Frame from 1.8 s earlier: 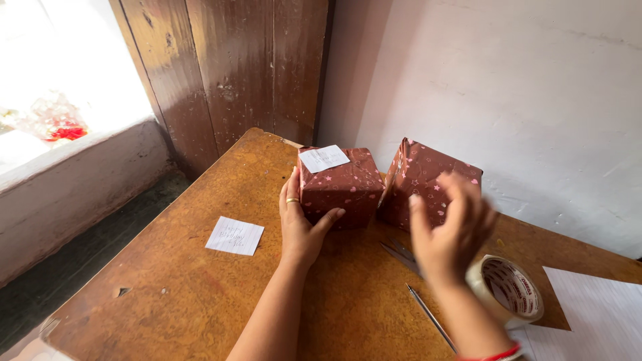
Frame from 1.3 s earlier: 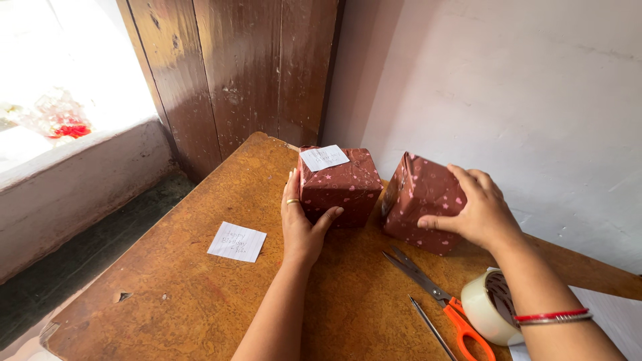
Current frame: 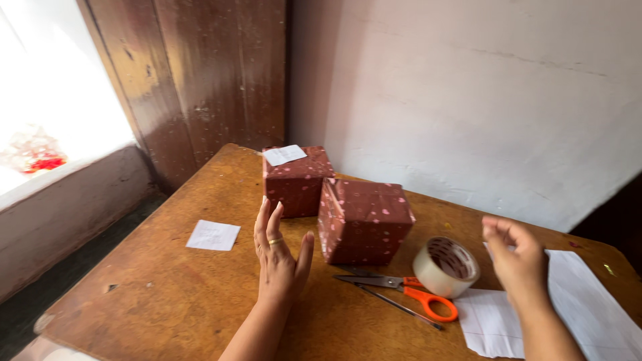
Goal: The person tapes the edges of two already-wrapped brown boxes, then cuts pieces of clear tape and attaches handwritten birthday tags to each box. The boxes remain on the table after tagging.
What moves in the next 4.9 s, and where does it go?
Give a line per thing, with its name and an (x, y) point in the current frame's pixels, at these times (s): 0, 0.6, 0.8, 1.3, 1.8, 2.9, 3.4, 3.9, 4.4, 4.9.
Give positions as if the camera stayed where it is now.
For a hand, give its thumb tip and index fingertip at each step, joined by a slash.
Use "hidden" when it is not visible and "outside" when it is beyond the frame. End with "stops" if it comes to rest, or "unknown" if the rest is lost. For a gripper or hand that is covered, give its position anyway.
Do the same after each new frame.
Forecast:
roll of clear tape: (445, 268) (452, 274) (406, 277) (349, 270) (355, 260) (353, 260) (346, 264) (346, 262) (343, 258) (343, 264)
left hand: (310, 236)/(278, 204) (375, 248)/(381, 219) (357, 247)/(370, 225) (305, 267)/(317, 237) (304, 276)/(321, 248) (318, 274)/(329, 249) (356, 277)/(316, 243) (353, 273)/(312, 243) (349, 267)/(309, 242) (352, 280)/(313, 253)
right hand: (482, 229)/(482, 221) (479, 258)/(475, 241) (432, 260)/(428, 243) (372, 251)/(370, 235) (371, 243)/(375, 227) (372, 244)/(378, 231) (364, 248)/(368, 235) stops

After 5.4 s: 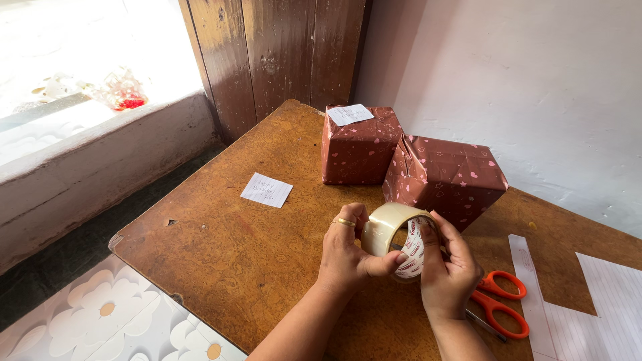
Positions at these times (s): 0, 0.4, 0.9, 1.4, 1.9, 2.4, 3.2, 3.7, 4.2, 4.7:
roll of clear tape: (398, 241) (399, 242) (402, 239) (409, 243) (411, 243) (411, 245) (411, 247) (412, 246) (410, 246) (405, 243)
left hand: (406, 258)/(364, 215) (406, 262)/(363, 213) (407, 260)/(371, 212) (372, 227)/(372, 221) (372, 221)/(367, 221) (378, 234)/(375, 223) (377, 237)/(374, 233) (377, 233)/(370, 239) (376, 225)/(389, 230) (371, 231)/(385, 233)
right hand: (425, 227)/(433, 214) (426, 228)/(433, 213) (430, 227)/(438, 214) (433, 228)/(440, 213) (435, 228)/(441, 215) (434, 226)/(442, 212) (438, 228)/(445, 213) (438, 229)/(445, 213) (440, 230)/(443, 212) (434, 228)/(435, 209)

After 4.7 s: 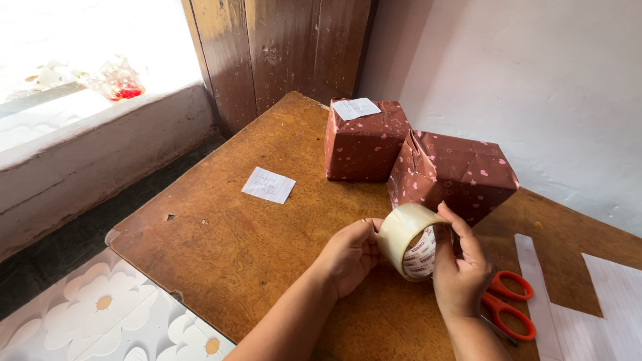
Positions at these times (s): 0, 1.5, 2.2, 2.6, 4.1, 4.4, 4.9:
roll of clear tape: (412, 242) (407, 219) (399, 226) (401, 226) (387, 238) (385, 238) (391, 239)
left hand: (377, 229)/(392, 231) (372, 220)/(371, 207) (364, 217)/(359, 209) (364, 218)/(360, 214) (357, 209)/(352, 207) (357, 209)/(355, 208) (366, 211)/(361, 207)
right hand: (443, 227)/(445, 207) (386, 249)/(394, 233) (380, 252)/(393, 244) (380, 248)/(391, 238) (387, 248)/(399, 249) (387, 246)/(402, 254) (395, 244)/(401, 253)

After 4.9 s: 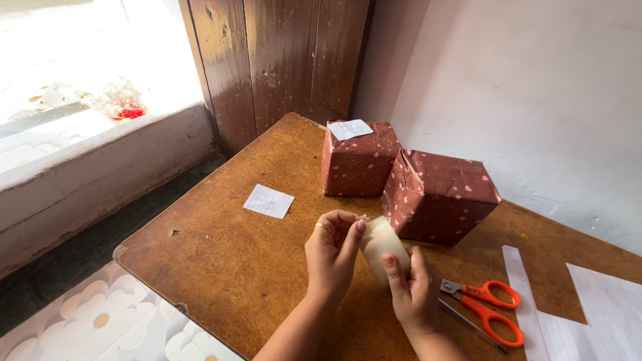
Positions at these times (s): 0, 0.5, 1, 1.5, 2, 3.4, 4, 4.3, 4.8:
roll of clear tape: (384, 251) (383, 250) (371, 249) (378, 249) (376, 245) (370, 254) stops
orange-handled scissors: (462, 293) (462, 293) (462, 293) (462, 293) (462, 293) (479, 252) (447, 243) stops
left hand: (360, 224)/(355, 221) (359, 226)/(346, 209) (350, 221)/(335, 215) (375, 199)/(364, 193) (374, 241)/(374, 172) (362, 256)/(381, 175) (367, 258)/(373, 169) stops
right hand: (387, 256)/(394, 264) (387, 255)/(396, 267) (375, 249)/(377, 264) (397, 244)/(381, 253) (412, 254)/(399, 247) (499, 297)/(494, 250) (470, 285)/(455, 238) (467, 281)/(455, 237) (479, 262)/(457, 233)

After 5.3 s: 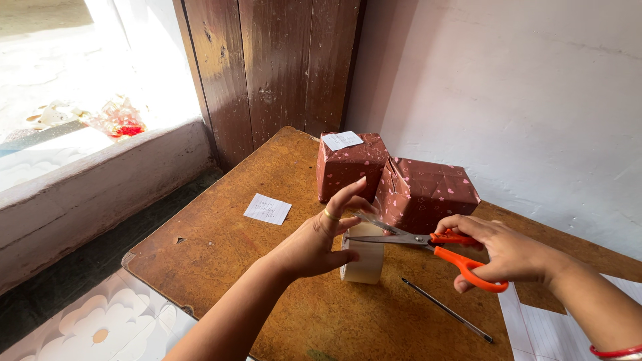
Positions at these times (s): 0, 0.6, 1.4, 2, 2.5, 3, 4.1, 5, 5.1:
roll of clear tape: (362, 254) (364, 256) (364, 253) (367, 254) (367, 252) (397, 251) (480, 264) stops
orange-handled scissors: (431, 243) (425, 241) (430, 242) (486, 293) (469, 291) stops
piece of clear tape: hidden hidden (366, 210) (349, 184) (336, 185) (331, 189) (374, 230) (367, 238) (369, 238)
left hand: (360, 259)/(365, 177) (361, 263)/(367, 180) (359, 254)/(348, 171) (362, 262)/(309, 176) (364, 263)/(306, 187) (345, 236)/(300, 188) (354, 249)/(333, 198) (331, 224)/(327, 210) (330, 223)/(339, 239)
right hand: (451, 292)/(434, 232) (447, 290)/(427, 232) (449, 274)/(438, 239) (512, 329)/(506, 295) (442, 271)/(441, 257) (391, 268)/(396, 230) (383, 238)/(378, 239) (372, 243)/(370, 239) (377, 241)/(376, 236)

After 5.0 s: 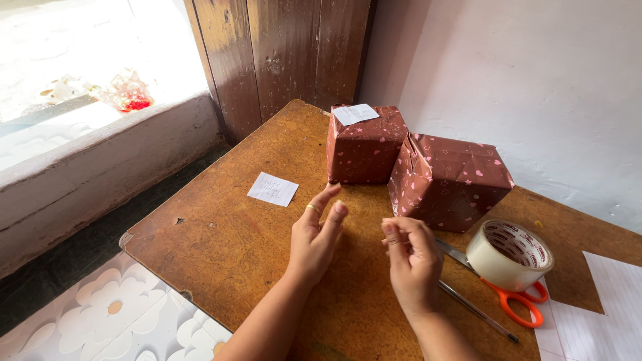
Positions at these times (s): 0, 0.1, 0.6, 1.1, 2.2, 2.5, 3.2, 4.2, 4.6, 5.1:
piece of clear tape: (381, 223) (384, 223) (378, 221) (378, 218) (380, 226) (373, 224) (372, 213) (377, 219) (377, 220) (372, 219)
left hand: (343, 206)/(339, 191) (341, 205)/(351, 222) (363, 229)/(360, 219) (366, 229)/(362, 227) (352, 217)/(344, 204) (357, 220)/(351, 224) (359, 222)/(358, 225) (370, 233)/(370, 232) (367, 231)/(372, 230) (365, 228)/(368, 230)
right hand: (387, 228)/(385, 224) (392, 226)/(392, 220) (388, 229)/(389, 222) (390, 228)/(388, 224) (396, 226)/(389, 219) (389, 228)/(383, 221) (410, 219)/(393, 219) (394, 224)/(394, 221) (385, 225)/(395, 218) (375, 233)/(380, 219)

